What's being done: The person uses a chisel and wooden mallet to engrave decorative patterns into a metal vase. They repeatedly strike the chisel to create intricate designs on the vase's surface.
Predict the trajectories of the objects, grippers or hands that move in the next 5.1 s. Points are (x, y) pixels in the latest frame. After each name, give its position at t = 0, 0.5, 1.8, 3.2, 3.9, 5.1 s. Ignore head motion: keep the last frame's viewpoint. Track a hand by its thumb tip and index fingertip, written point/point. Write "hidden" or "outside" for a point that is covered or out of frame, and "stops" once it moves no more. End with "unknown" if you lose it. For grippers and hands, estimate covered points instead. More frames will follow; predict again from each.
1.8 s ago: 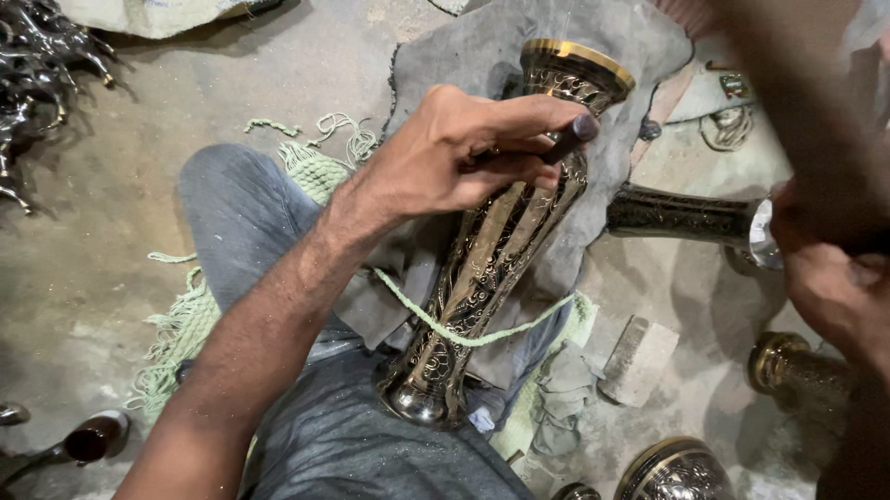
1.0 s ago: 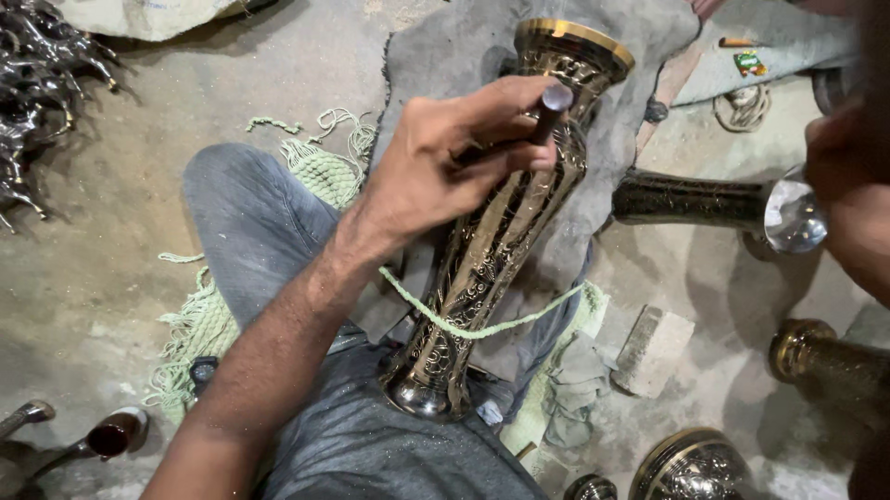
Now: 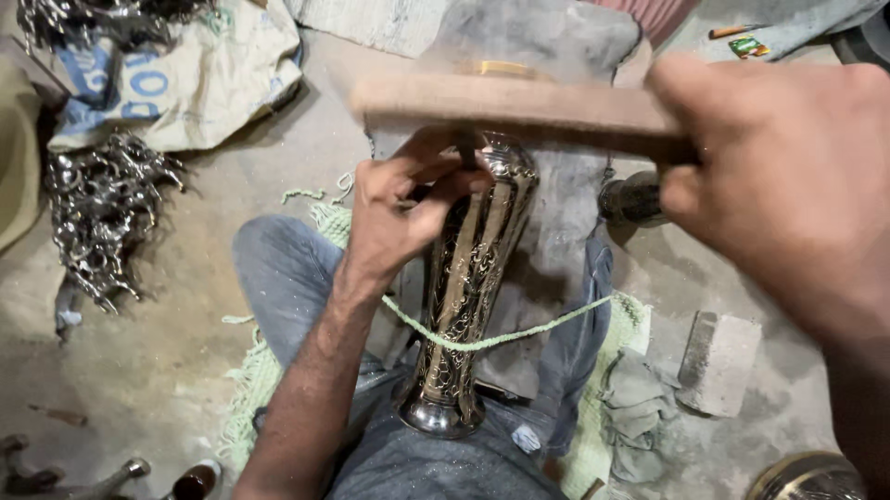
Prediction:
steel chisel: (469, 156) (462, 147) (472, 165) (516, 167) (507, 169) (506, 165)
wooden mallet stick: (535, 111) (509, 51) (497, 114) (667, 152) (633, 168) (685, 162)
left hand: (464, 179)/(475, 142) (466, 179)/(468, 132) (468, 179)/(480, 157) (499, 190)/(509, 162) (494, 186)/(508, 152) (504, 197)/(503, 149)
right hand: (670, 161)/(681, 118) (650, 151)/(640, 114) (661, 157)/(675, 132) (729, 235)/(728, 191) (703, 247)/(718, 212) (734, 232)/(745, 191)

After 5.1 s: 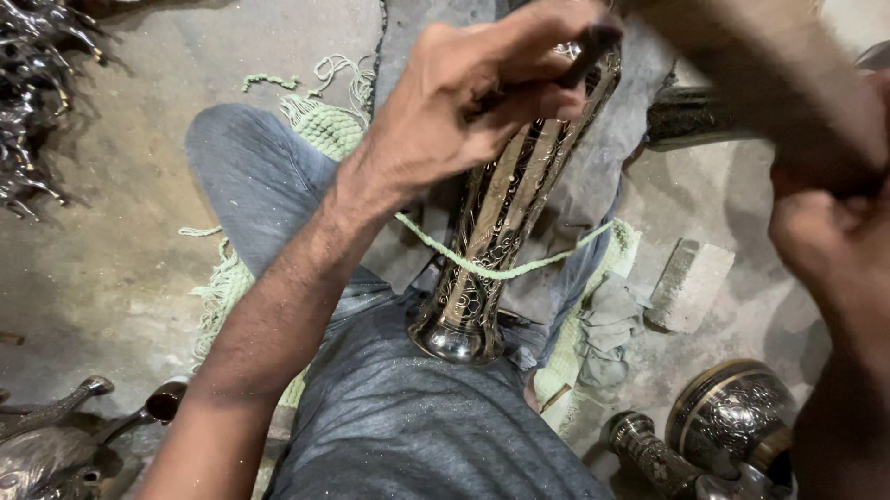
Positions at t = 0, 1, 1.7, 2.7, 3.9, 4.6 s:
steel chisel: (587, 56) (599, 55) (592, 67) (634, 52) (636, 61) (631, 56)
wooden mallet stick: (765, 76) hidden (751, 75) (806, 108) (804, 69) (685, 112)
left hand: (569, 103)/(594, 31) (568, 100)/(600, 19) (547, 97)/(580, 33) (583, 69)/(662, 10) (589, 105)/(656, 16) (578, 86)/(648, 20)
right hand: (802, 166)/(828, 118) (799, 156)/(820, 116) (793, 155)/(818, 134) (652, 206)/(699, 166) (777, 186)/(844, 123) (714, 189)/(737, 154)

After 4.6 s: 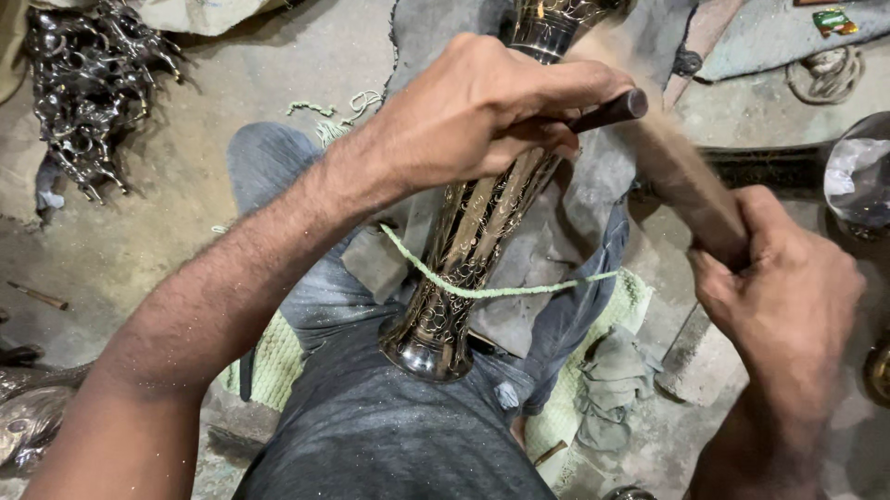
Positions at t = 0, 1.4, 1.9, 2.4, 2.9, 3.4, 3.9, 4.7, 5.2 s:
steel chisel: (608, 114) (616, 140) (616, 145) (618, 147) (621, 139) (603, 59) (554, 83) (535, 117) (540, 108)
wooden mallet stick: (677, 174) (842, 240) (699, 138) (848, 227) (705, 148) (802, 204) (771, 212) (635, 92) (642, 84)
left hand: (565, 136)/(618, 85) (551, 146)/(644, 105) (578, 163)/(643, 130) (577, 160)/(650, 119) (569, 150)/(636, 108) (566, 97)/(590, 68) (547, 117)/(573, 60) (514, 131)/(549, 98) (548, 122)/(561, 87)
right hand: (703, 248)/(725, 217) (743, 243)/(755, 228) (733, 240)/(754, 221) (774, 267)/(780, 241) (752, 265)/(768, 227) (739, 250)/(757, 255) (621, 243)/(648, 237) (769, 170)/(789, 102) (772, 213)/(787, 160)

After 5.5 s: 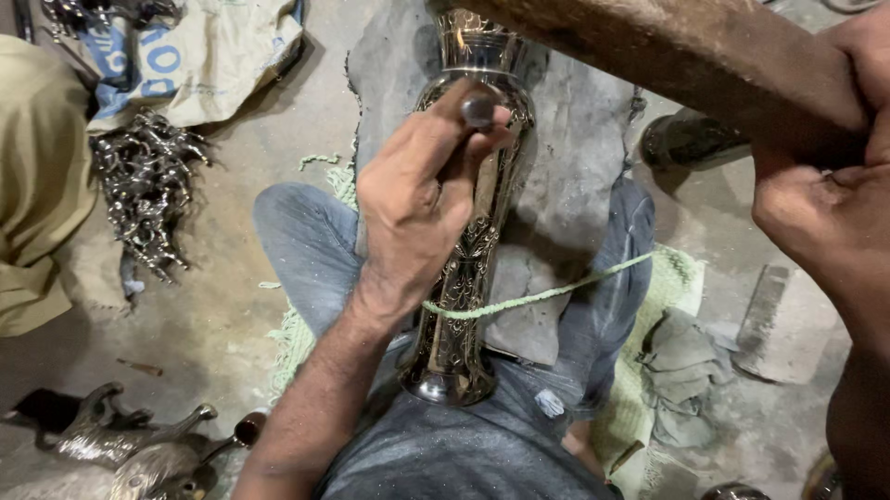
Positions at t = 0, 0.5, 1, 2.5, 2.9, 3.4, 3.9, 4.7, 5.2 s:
steel chisel: (477, 114) (464, 96) (468, 97) (495, 104) (473, 108) (468, 105) (465, 102) (491, 113) (508, 120)
wooden mallet stick: (681, 56) (802, 50) (608, 61) (618, 76) (585, 62) (521, 85) (485, 46) (508, 85) (550, 60)
left hand: (481, 139)/(479, 123) (480, 124)/(467, 78) (480, 125)/(464, 91) (496, 124)/(487, 82) (480, 129)/(465, 87) (445, 135)/(445, 119) (470, 142)/(458, 110) (467, 143)/(491, 131) (504, 137)/(519, 99)
right hand: (767, 125)/(795, 90) (760, 132)/(780, 79) (750, 129)/(763, 63) (749, 144)/(755, 81) (721, 120)/(728, 89) (741, 142)/(739, 125) (721, 160)/(731, 134) (724, 111)/(727, 93) (716, 145)/(752, 97)

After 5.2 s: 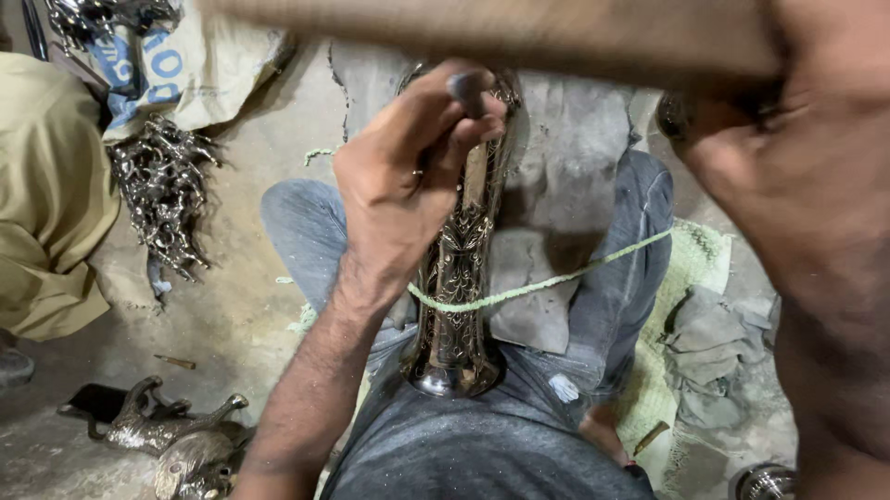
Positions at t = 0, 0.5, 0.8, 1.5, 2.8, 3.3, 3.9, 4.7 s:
steel chisel: (470, 97) (419, 89) (443, 86) (449, 95) hidden (459, 97) (475, 98) (499, 100)
wooden mallet stick: (508, 31) (661, 47) (618, 44) (623, 51) (494, 74) (612, 63) (505, 80) (687, 72)
left hand: (470, 116)/(477, 75) (447, 107)/(429, 56) (453, 109)/(441, 63) (467, 122)/(445, 80) (431, 117)/(451, 90) (447, 135)/(445, 93) (458, 125)/(480, 102) (492, 128)/(494, 77)
right hand: (690, 101)/(719, 45) (737, 119)/(743, 57) (724, 121)/(726, 78) (739, 132)/(742, 74) (721, 121)/(717, 65) (735, 144)/(726, 81) (696, 129)/(693, 77) (705, 110)/(701, 98)

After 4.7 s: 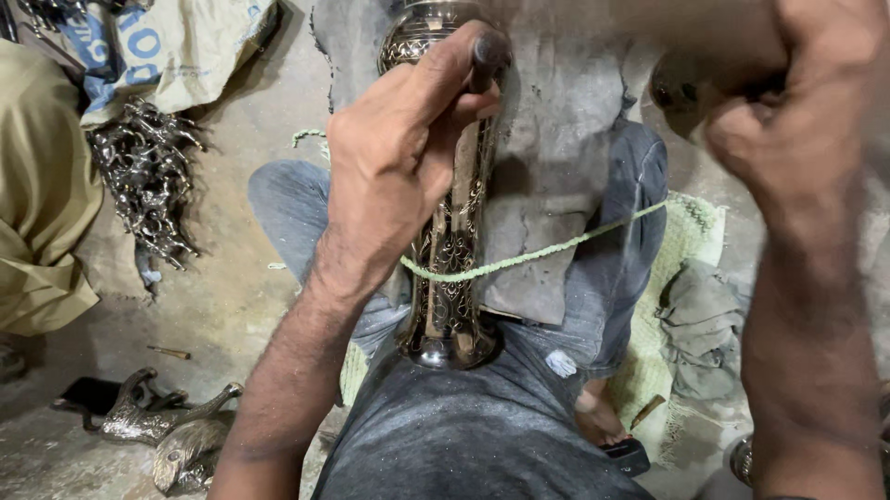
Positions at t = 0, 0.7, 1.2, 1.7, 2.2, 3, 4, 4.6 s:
steel chisel: (484, 65) outside (511, 22) outside (516, 31) (535, 46) (528, 61) (528, 52)
wooden mallet stick: (681, 35) (783, 174) (802, 93) (686, 28) (619, 75) (771, 110) (798, 80) (693, 51)
left hand: (477, 98)/(478, 38) (466, 29)/outside (482, 72)/outside (489, 43)/outside (485, 71)/outside (468, 71)/(539, 20) (479, 83)/(529, 34) (489, 80)/(544, 23)
right hand: (699, 76)/(696, 63) (569, 169)/(603, 153) (678, 206)/(708, 175) (641, 185)/(671, 152) (629, 180)/(638, 140) (684, 155)/(685, 131) (686, 152)/(744, 143) (684, 157)/(694, 140)

